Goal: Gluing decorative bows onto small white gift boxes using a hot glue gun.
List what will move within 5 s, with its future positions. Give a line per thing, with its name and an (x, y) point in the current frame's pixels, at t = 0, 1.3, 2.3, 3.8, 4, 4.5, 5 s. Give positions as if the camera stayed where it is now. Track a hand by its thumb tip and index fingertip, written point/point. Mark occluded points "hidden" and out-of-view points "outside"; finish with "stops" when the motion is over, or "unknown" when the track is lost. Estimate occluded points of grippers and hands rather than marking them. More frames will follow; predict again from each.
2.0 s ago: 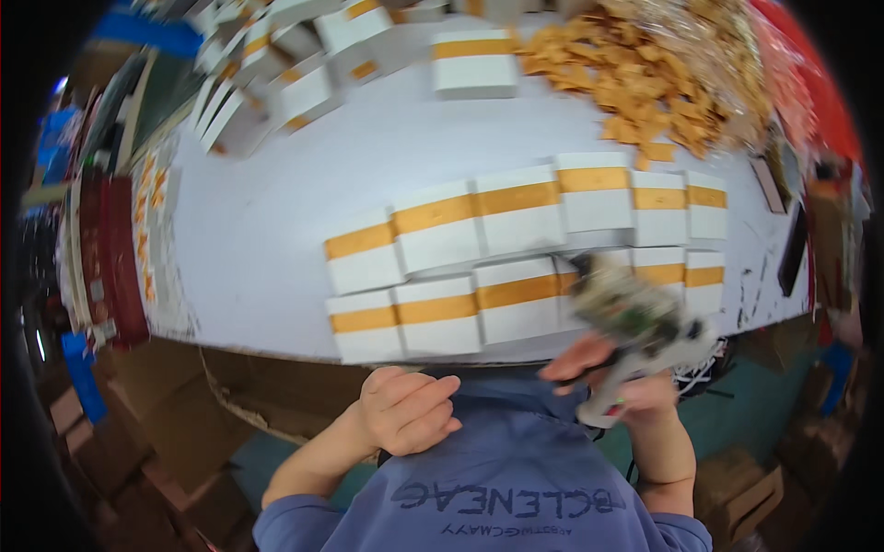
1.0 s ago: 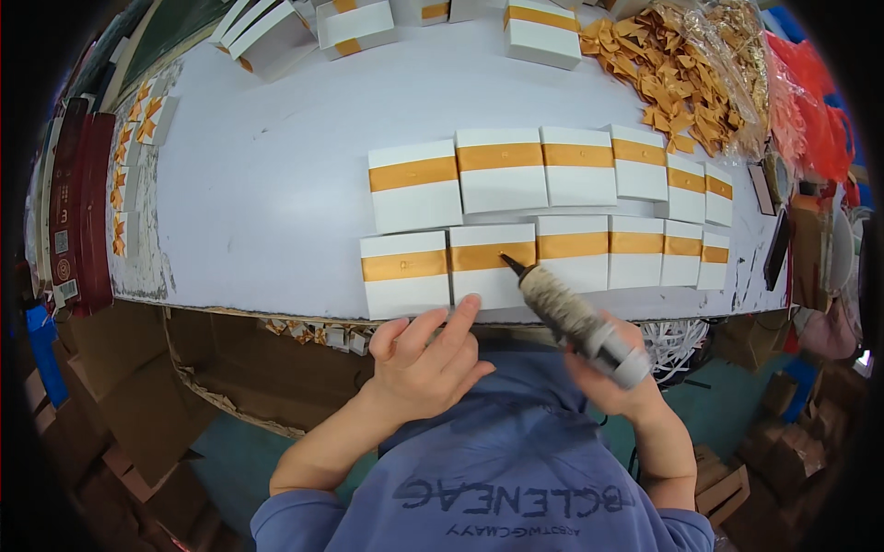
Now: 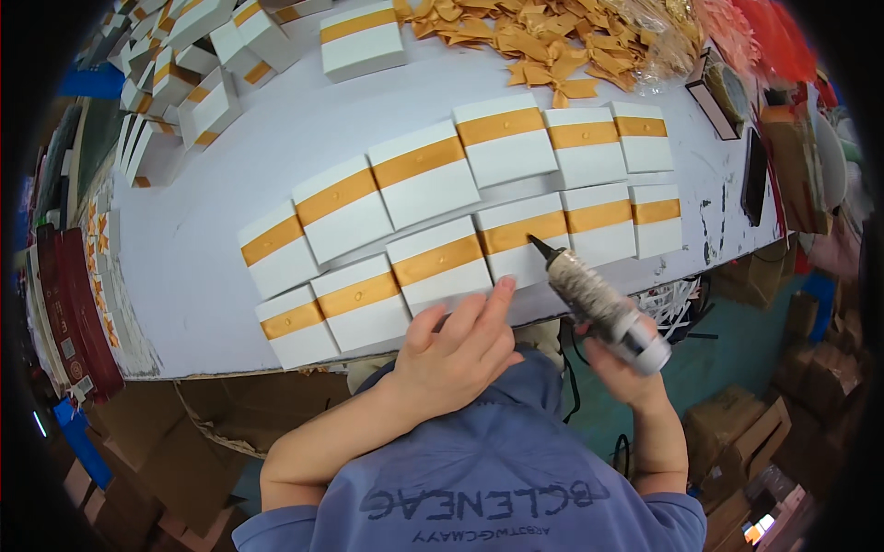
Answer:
hot glue gun: (601, 304) (725, 294) (773, 121) (740, 106) stops
white gift box with gold band: (276, 251) (276, 251) (276, 251) (276, 251) (252, 272) (265, 260) (262, 268)
white gift box with gold band: (341, 210) (341, 210) (341, 210) (341, 210) (317, 245) (351, 231) (351, 231)
white gift box with gold band: (421, 172) (421, 172) (421, 172) (421, 172) (386, 212) (417, 197) (417, 197)
white gift box with gold band: (504, 138) (504, 138) (504, 138) (504, 138) (485, 170) (504, 173) (504, 173)
gold ribbon bow: hidden hidden hidden (395, 122) (395, 122) (362, 142) (318, 146)
left hand: (510, 354)/(487, 338) (603, 340)/(602, 309) (504, 360)/(487, 344) (203, 221)/(207, 189) (208, 276)/(215, 247) (256, 216)/(243, 174) (283, 155)/(266, 142)
right hand: (585, 345)/(586, 320) (704, 349)/(674, 298) (761, 124)/(754, 128) (467, 86)/(463, 63) (481, 142)/(481, 109) (372, 125)/(379, 122) (329, 146)/(336, 144)

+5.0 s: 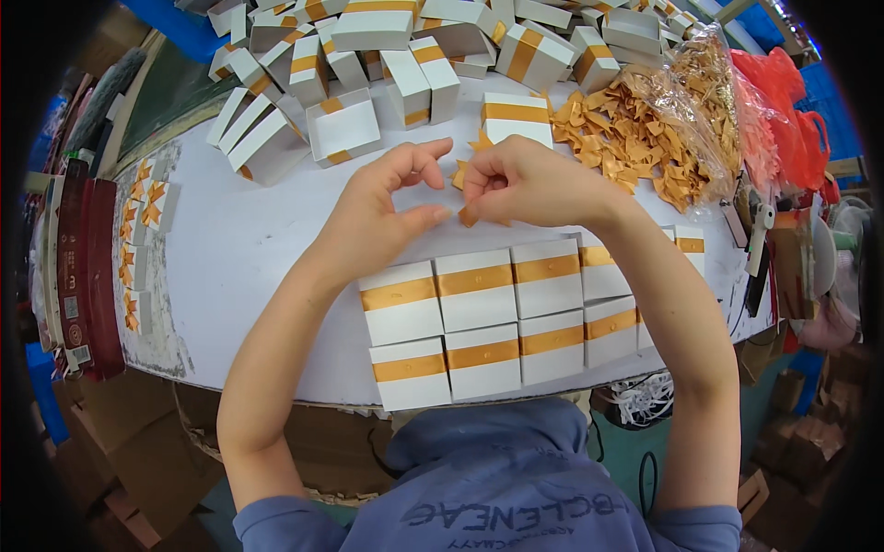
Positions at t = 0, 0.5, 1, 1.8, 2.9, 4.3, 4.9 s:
gold ribbon bow: (471, 211) (450, 199) (413, 230) (394, 291) hidden (386, 293) (386, 293)
gold ribbon bow: (470, 159) (470, 159) (470, 159) (470, 159) (477, 264) (445, 270) (445, 270)
gold ribbon bow: hidden hidden hidden hidden hidden (563, 192) (532, 258)
left hand: (443, 210)/(432, 191) (420, 201)/(405, 191) (394, 237)/(380, 235) (382, 310)/(382, 284) (450, 272)/(463, 245) (558, 192)/(534, 188) (522, 284)/(537, 259)
right hand: (484, 215)/(487, 215) (466, 214)/(475, 208) (420, 224)/(425, 226) (420, 280)/(436, 276) (489, 246)/(500, 251) (596, 193)/(616, 161) (555, 257)/(566, 256)

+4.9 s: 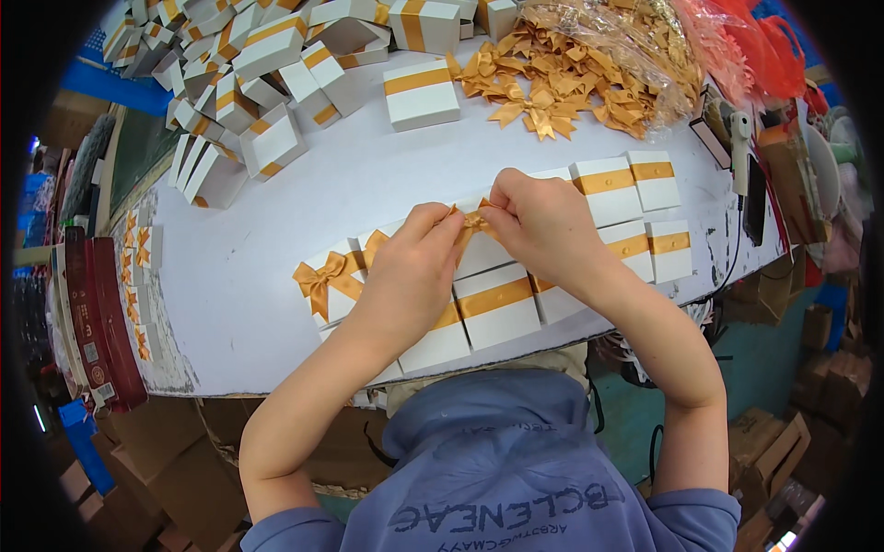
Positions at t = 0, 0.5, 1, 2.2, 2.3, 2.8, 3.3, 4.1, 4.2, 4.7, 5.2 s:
gold ribbon bow: (472, 219) (481, 226) (430, 234) stops
gold ribbon bow: (532, 108) (524, 105) (530, 119) (566, 194) stops
gold ribbon bow: hidden hidden hidden (542, 109) (551, 109) (597, 150) (613, 173) (614, 188) (614, 191) (608, 184) (608, 184)
gold ribbon bow: hidden hidden hidden hidden hidden hidden hidden hidden hidden (560, 95) (598, 102)
left hand: (456, 247)/(464, 218) (447, 257)/(473, 218) (504, 124)/(485, 121) (518, 217)/(542, 186) (527, 183)/(530, 156) (585, 150)/(576, 136) (597, 185)/(598, 154) (577, 211)/(598, 183) (578, 213)/(602, 184) (536, 136)/(527, 117) (567, 106)/(546, 101)
right hand: (487, 212)/(501, 209) (529, 105)/(534, 101) (540, 133)/(548, 112) (558, 115)/(564, 108) (556, 113)/(564, 109) (602, 134)/(604, 149) (620, 159)/(619, 170) (607, 142)/(615, 133) (588, 118)/(592, 109) (572, 105)/(569, 100) (590, 110)/(590, 116)

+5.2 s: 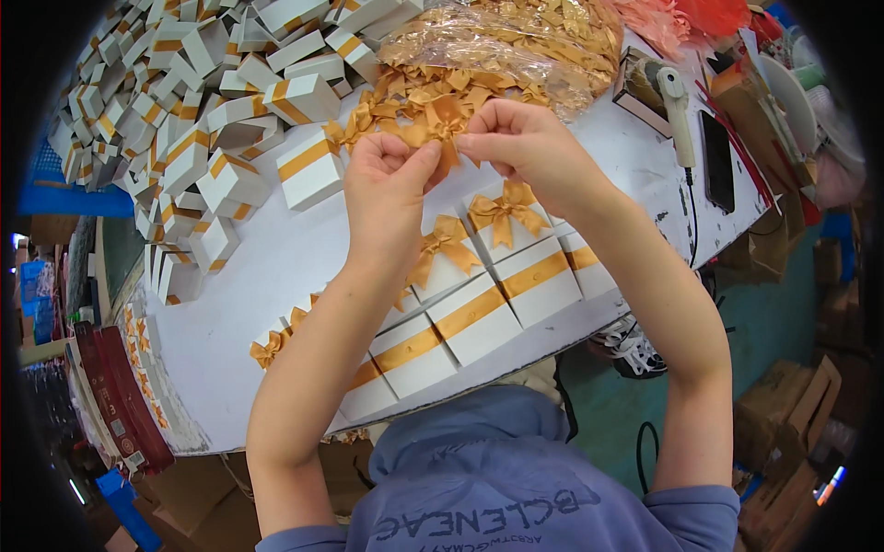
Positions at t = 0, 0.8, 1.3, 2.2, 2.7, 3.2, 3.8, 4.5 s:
gold ribbon bow: (447, 135) (564, 172) (562, 176) (558, 183) stops
gold ribbon bow: hidden hidden hidden (285, 260) (313, 424) (309, 403) (301, 406) (275, 426)
gold ribbon bow: hidden hidden hidden hidden hidden hidden (426, 115) (320, 291)
left hand: (434, 143)/(412, 146) (545, 195)/(551, 171) (541, 203)/(556, 189) (297, 254)/(277, 259) (318, 427)/(306, 414) (321, 408)/(308, 392) (305, 410)/(292, 387) (306, 283)/(295, 272)
right hand: (455, 140)/(465, 143) (569, 164)/(577, 166) (526, 122)/(531, 113) (303, 240)/(313, 227) (331, 404)/(339, 400) (327, 385)/(332, 378) (435, 130)/(442, 118) (356, 274)/(353, 268)

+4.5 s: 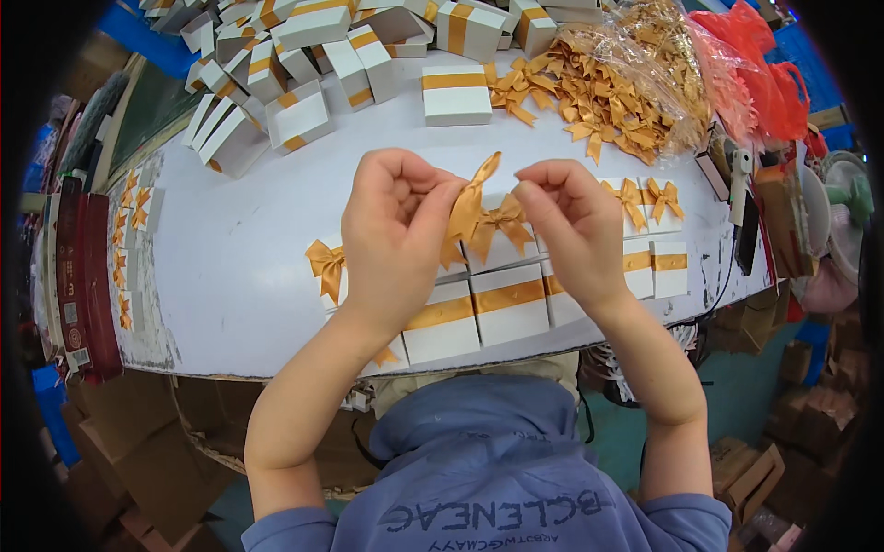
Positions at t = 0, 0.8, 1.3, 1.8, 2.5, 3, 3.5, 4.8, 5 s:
gold ribbon bow: (468, 200) (438, 273) (455, 296) (467, 304) (479, 308) (437, 338) (440, 334) (442, 317) (441, 317)
left hand: (457, 185)/(443, 170) (408, 261)/(427, 244) (451, 298)/(438, 258) (448, 312)/(418, 306) (441, 327)/(457, 312) (413, 356)/(419, 328) (418, 355)/(425, 324) (413, 348)/(438, 308) (413, 349)/(437, 309)
right hand: (517, 198)/(516, 191) (491, 281)/(496, 249) (487, 299)/(496, 295) (486, 301)/(489, 288) (494, 297)/(505, 293) (457, 322)/(475, 314) (457, 326)/(474, 320) (487, 256)/(499, 241) (514, 117)/(528, 107)

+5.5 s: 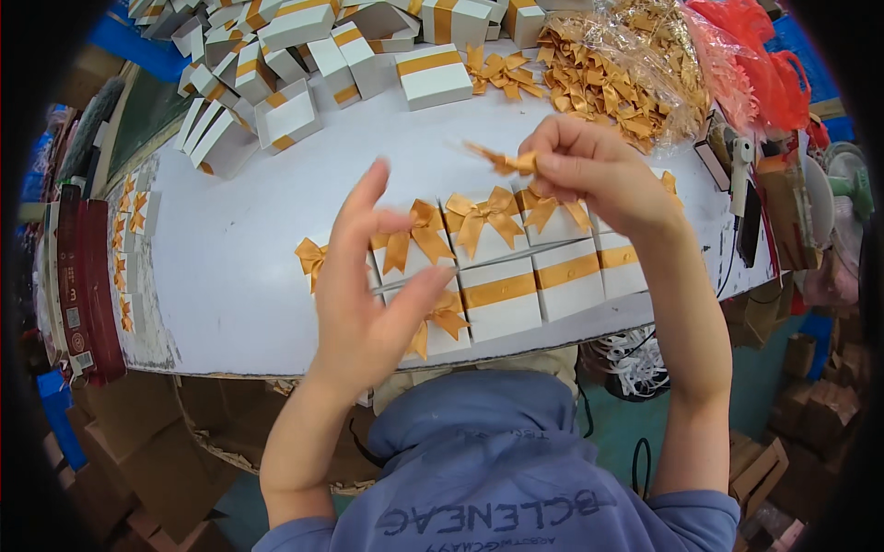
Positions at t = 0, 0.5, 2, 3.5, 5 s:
gold ribbon bow: (508, 161) (507, 229) (519, 324) (512, 296) hidden
gold ribbon bow: hidden hidden hidden (509, 77) (574, 267)
left hand: (437, 273)/(411, 228) (490, 236)/(457, 237) (481, 331)/(486, 307) (479, 324)/(501, 288) (555, 281)/(551, 267)
right hand: (534, 161)/(531, 167) (526, 235)/(529, 237) (542, 303)/(542, 302) (515, 72)/(522, 66) (588, 266)/(589, 264)

